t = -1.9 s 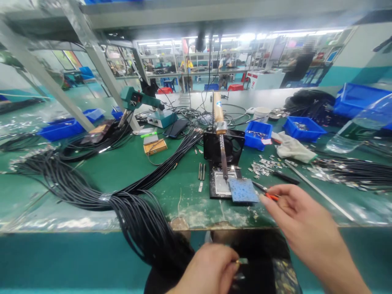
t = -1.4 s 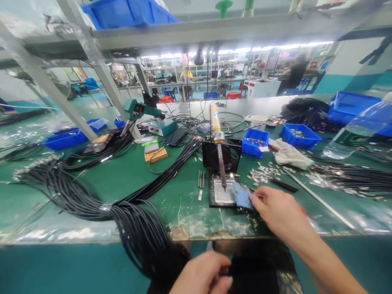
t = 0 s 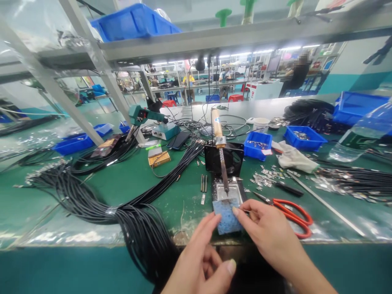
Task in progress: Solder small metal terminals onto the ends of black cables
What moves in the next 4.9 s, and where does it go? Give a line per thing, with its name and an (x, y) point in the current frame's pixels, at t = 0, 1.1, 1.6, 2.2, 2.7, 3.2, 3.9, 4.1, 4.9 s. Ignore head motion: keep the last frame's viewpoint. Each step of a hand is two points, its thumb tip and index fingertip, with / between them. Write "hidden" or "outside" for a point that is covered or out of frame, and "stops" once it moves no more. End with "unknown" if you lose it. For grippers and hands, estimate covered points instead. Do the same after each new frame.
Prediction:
blue sponge: (227, 216) (241, 203) stops
black cable with metal connector: hidden hidden (251, 249) (258, 253) (253, 251) (252, 256) (256, 260) stops

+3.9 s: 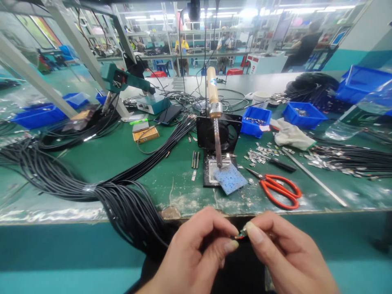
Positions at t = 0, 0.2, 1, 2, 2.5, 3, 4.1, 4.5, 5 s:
black cable with metal connector: (241, 234) (242, 235) (244, 233) (241, 241) (240, 243) (245, 241) (240, 238) (244, 245) (243, 247)
left hand: (236, 237)/(237, 242) (234, 240)/(238, 244) (234, 242)/(236, 246) (232, 239)/(240, 247) (232, 239)/(240, 248) (229, 244)/(238, 250) (227, 243)/(238, 249) (229, 245)/(240, 254) (230, 244)/(239, 256)
right hand: (246, 226)/(244, 245) (248, 228)/(247, 247) (254, 225)/(250, 226) (269, 241)/(242, 246) (263, 245)/(243, 249) (270, 242)/(252, 243) (263, 244)/(243, 249) (262, 244)/(257, 257) (277, 262)/(247, 254)

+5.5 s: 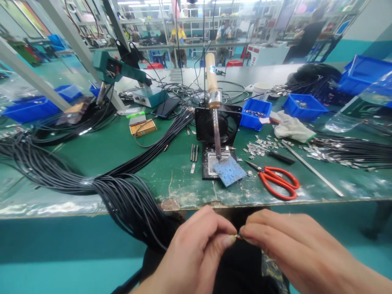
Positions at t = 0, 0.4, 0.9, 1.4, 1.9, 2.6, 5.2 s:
black cable with metal connector: (239, 237) (239, 237) (240, 238) (240, 231) (241, 231) (236, 229) (222, 177)
left hand: (227, 233)/(236, 243) (227, 234)/(236, 243) (227, 235)/(235, 243) (229, 236)/(235, 238) (239, 231)/(232, 241) (237, 223)/(225, 234) (221, 172)/(215, 184)
right hand: (270, 249)/(243, 244) (272, 249)/(243, 244) (272, 240)/(247, 242) (245, 227)/(250, 250) (245, 231)/(245, 249) (240, 231)/(240, 249) (232, 187)/(230, 183)

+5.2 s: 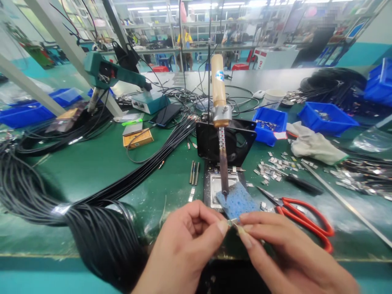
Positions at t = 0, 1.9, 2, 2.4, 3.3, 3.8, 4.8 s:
black cable with metal connector: (233, 223) (228, 211) (228, 211) (228, 208) (228, 204) stops
left hand: (232, 217)/(224, 233) (227, 206)/(220, 221) (226, 208)/(220, 222) (227, 203)/(220, 217) (226, 197)/(221, 212) stops
right hand: (248, 240)/(246, 237) (242, 238)/(234, 229) (241, 232)/(237, 226) (237, 223)/(237, 218) (240, 223)/(236, 218) (239, 222)/(236, 217) (238, 219)/(234, 215)

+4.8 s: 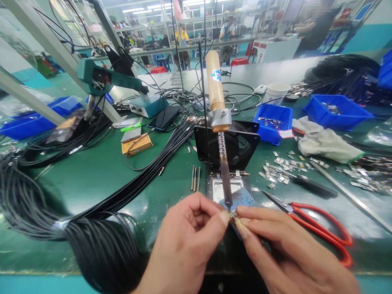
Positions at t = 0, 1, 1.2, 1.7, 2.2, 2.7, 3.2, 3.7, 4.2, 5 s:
black cable with metal connector: (232, 215) (241, 232) (248, 258) outside outside outside hidden outside outside outside
left hand: (230, 208)/(223, 224) (238, 231)/(232, 249) (249, 258)/(242, 280) outside outside outside outside outside outside outside
right hand: (244, 231)/(240, 229) (255, 238)/(253, 241) (258, 253)/(259, 263) outside outside outside outside outside outside outside

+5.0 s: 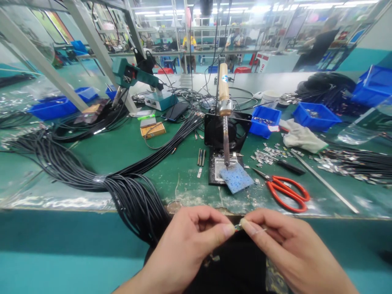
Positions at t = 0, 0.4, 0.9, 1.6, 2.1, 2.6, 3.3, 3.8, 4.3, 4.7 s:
black cable with metal connector: (238, 227) (237, 225) (238, 227) (238, 226) (233, 211) (232, 194) (231, 188) (230, 181) (229, 175) (229, 172)
thin solder wire: (260, 230) (259, 228) (260, 229) (258, 227) (243, 210) hidden hidden hidden hidden hidden
left hand: (238, 224)/(236, 232) (241, 226)/(237, 228) (240, 225)/(237, 232) (242, 225)/(231, 230) (238, 206)/(229, 214) (234, 191)/(228, 199) (232, 184)/(227, 193) (231, 178)/(225, 186) (228, 173)/(225, 181) (227, 171)/(225, 177)
right hand: (243, 227)/(241, 238) (242, 221)/(240, 233) (240, 224)/(239, 234) (240, 224)/(239, 235) (254, 210)/(252, 222) (242, 207)/(240, 206) (239, 202)/(235, 198) (237, 191)/(233, 188) (234, 184)/(231, 182) (234, 182)/(231, 179)

